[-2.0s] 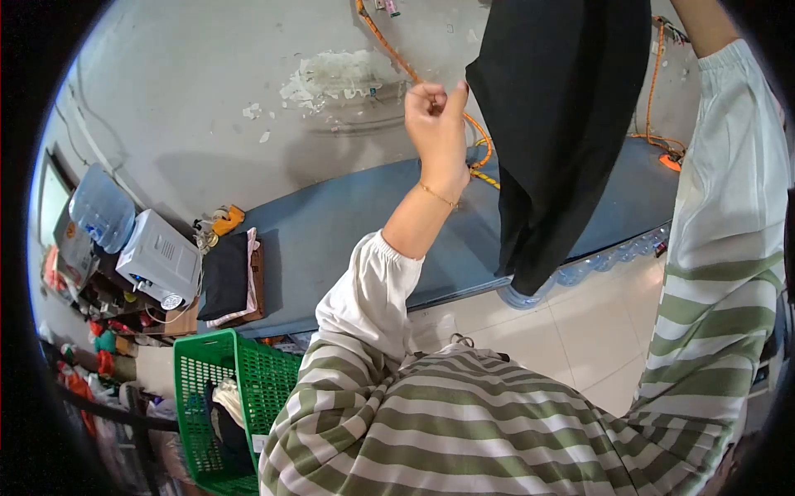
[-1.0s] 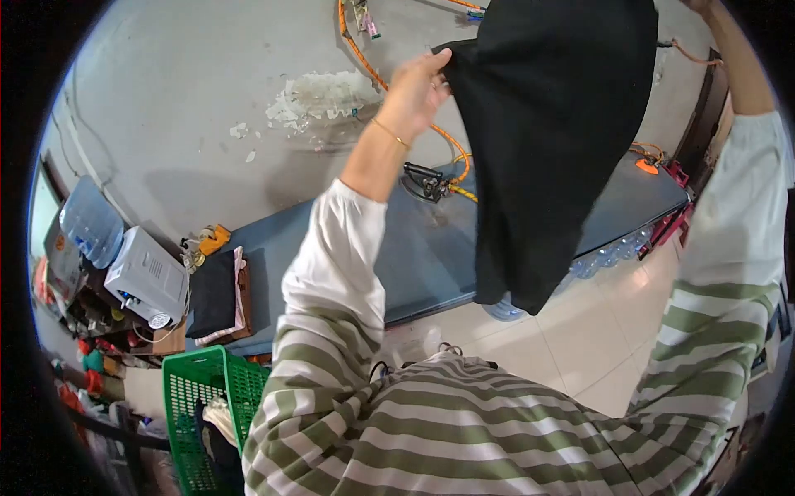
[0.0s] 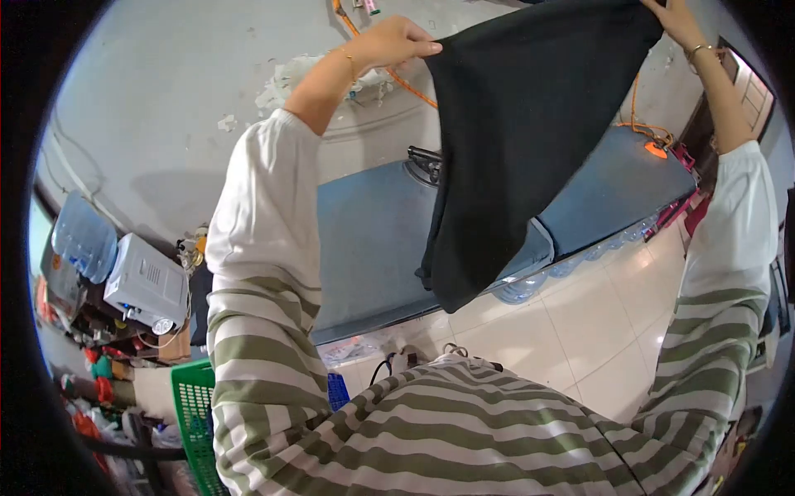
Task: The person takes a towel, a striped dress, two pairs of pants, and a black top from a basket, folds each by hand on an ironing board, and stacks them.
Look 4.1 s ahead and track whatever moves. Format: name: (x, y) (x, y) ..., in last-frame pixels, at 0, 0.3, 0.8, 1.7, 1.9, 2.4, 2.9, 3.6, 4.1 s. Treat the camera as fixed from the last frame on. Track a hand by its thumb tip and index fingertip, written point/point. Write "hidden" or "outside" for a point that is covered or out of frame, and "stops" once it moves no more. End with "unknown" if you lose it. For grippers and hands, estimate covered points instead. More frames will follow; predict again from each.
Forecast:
black pants: (528, 130) (545, 99) (366, 186) (383, 243) (389, 239) (382, 241) (372, 246) (373, 257) (339, 252)
left hand: (441, 49)/(429, 56) (462, 21)/(462, 15) (333, 158)/(340, 164) (376, 268)/(381, 254) (374, 268)/(386, 250) (376, 271)/(385, 254) (390, 271)/(389, 255) (288, 284)/(282, 291) (277, 276)/(269, 273)

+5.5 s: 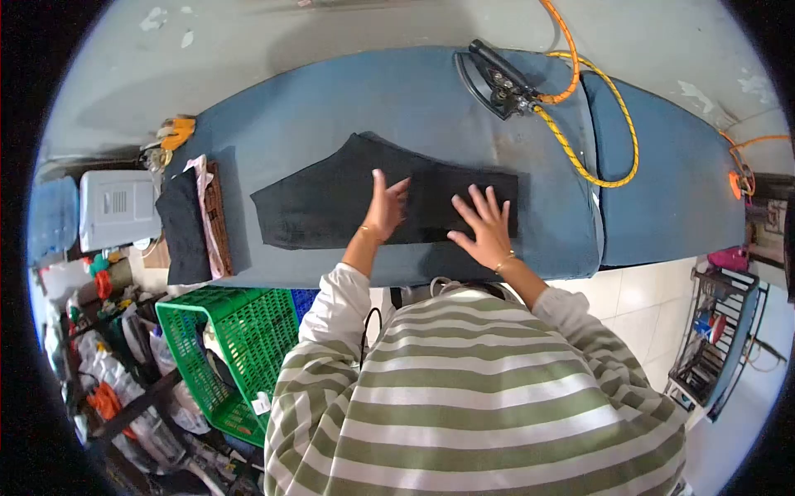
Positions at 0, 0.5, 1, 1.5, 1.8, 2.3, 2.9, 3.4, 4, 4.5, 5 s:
black pants: (363, 201) (358, 201) (286, 213) (303, 206) (254, 152) (305, 200) (293, 217) (125, 278) (176, 249) (181, 247) (178, 240)
left hand: (375, 171)/(411, 181) (397, 204)/(390, 184) (267, 215)/(274, 208) (258, 201)/(256, 194) (218, 176)/(212, 170) (299, 236)/(299, 235) (283, 247)/(296, 243) (110, 280)/(120, 269) (169, 270)/(169, 265) (174, 263)/(178, 255) (222, 345)/(223, 348)
right hand: (455, 231)/(462, 200) (496, 212)/(516, 192) (305, 233)/(295, 209) (341, 160)/(357, 152) (297, 195)/(312, 163) (336, 184)/(339, 171) (314, 206)/(323, 203) (130, 261)/(131, 241) (199, 266)/(201, 251) (181, 236)/(176, 216) (223, 223)/(218, 208)

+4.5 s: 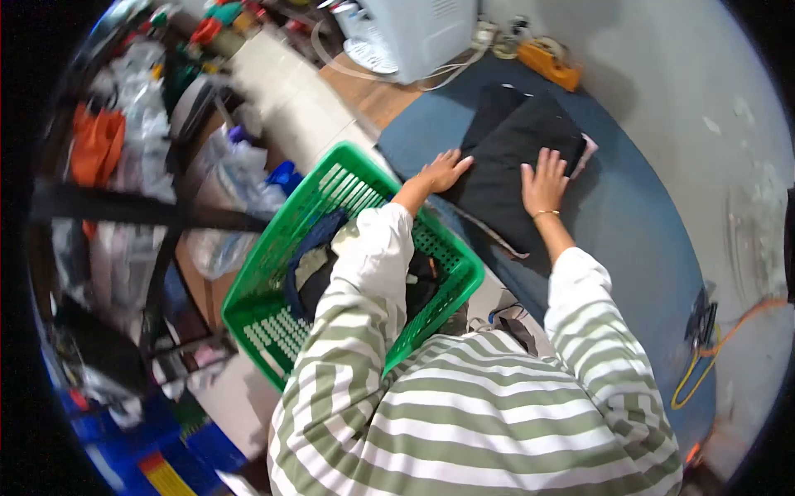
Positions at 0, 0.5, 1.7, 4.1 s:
cream pants: (380, 272) (360, 264) (681, 308) hidden
left hand: (469, 162)/(459, 150) (368, 271)/(355, 270) (545, 332)/(548, 330) unknown
right hand: (525, 167)/(546, 149) (582, 230)/(594, 217) unknown

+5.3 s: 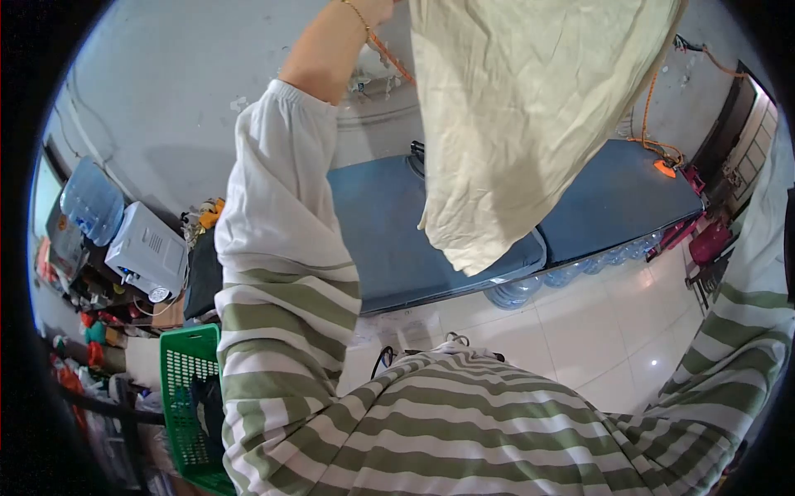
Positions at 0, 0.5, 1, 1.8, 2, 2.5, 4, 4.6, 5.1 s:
cream pants: hidden (495, 137) (406, 192) (353, 230) (361, 215) (375, 227) (321, 238) (276, 264) (258, 264)

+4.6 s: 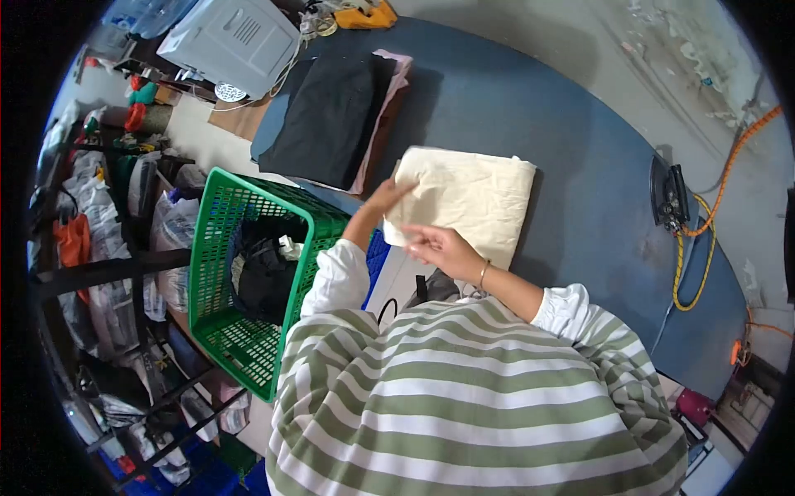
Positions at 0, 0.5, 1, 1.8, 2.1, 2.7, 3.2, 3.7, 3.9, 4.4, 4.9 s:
cream pants: (462, 201) (441, 195) (459, 202) (308, 114) (296, 118) (318, 118) (315, 111) stops
black short-sleeved top: (266, 275) (266, 275) (266, 275) (266, 275) (266, 275) (266, 275) (259, 287) (229, 294) (218, 302) (236, 274) (564, 141)
left hand: (415, 180)/(416, 181) (428, 233)/(414, 233) (424, 207)/(428, 200) (275, 138)/(276, 128) (275, 106)/(276, 94) (240, 123)/(243, 112) (250, 273)/(245, 271) (217, 275)/(217, 272) (207, 317)/(184, 295) (222, 284)/(218, 277) (407, 55)/(417, 56)
right hand: (418, 244)/(411, 218) (488, 174)/(492, 148) (503, 171)/(490, 170) (327, 148)/(338, 136) (306, 124)/(316, 89) (347, 129)/(367, 111) (415, 163)/(420, 152) (250, 280)/(240, 249) (212, 292)/(210, 280) unknown

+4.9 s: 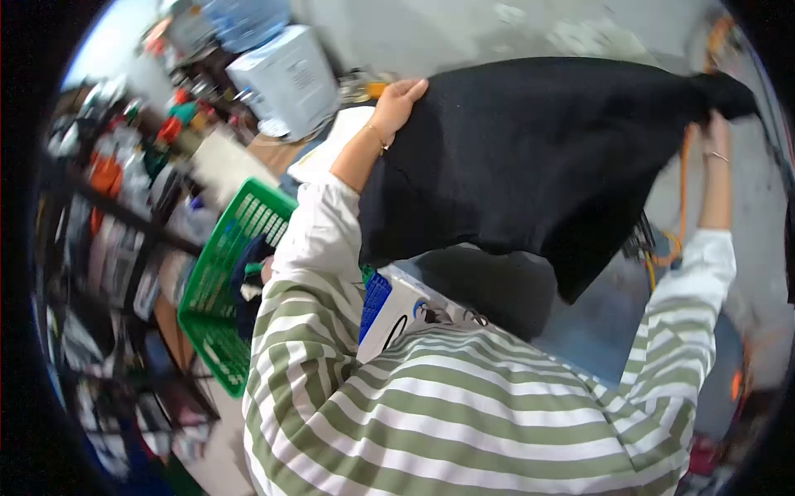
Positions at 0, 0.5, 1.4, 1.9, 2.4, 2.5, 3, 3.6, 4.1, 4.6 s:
black short-sleeved top: (528, 167) (544, 244) (558, 210) (555, 209) (585, 199) (593, 206) (570, 226) (559, 222) (579, 298) (608, 286)
black steam iron with hose: (640, 236) (640, 236) (641, 233) (642, 231) (676, 253) (677, 252) (679, 261) stops
left hand: (423, 89)/(428, 93) (491, 261)/(497, 235) (471, 269)/(485, 247) (558, 291)/(565, 274) (569, 235)/(563, 240) (561, 223)/(559, 231) (538, 271)/(551, 261) (560, 265)/(552, 270) (595, 462)/(574, 441) (565, 384)/(575, 375)
right hand: (711, 104)/(704, 101) (585, 294)/(592, 289) (662, 223)/(654, 224) (652, 242)/(654, 214) (686, 266)/(689, 240) (684, 265)/(690, 242) (619, 314)/(622, 303) (571, 297)/(564, 295) (614, 271)/(604, 264) (675, 251)/(662, 238)

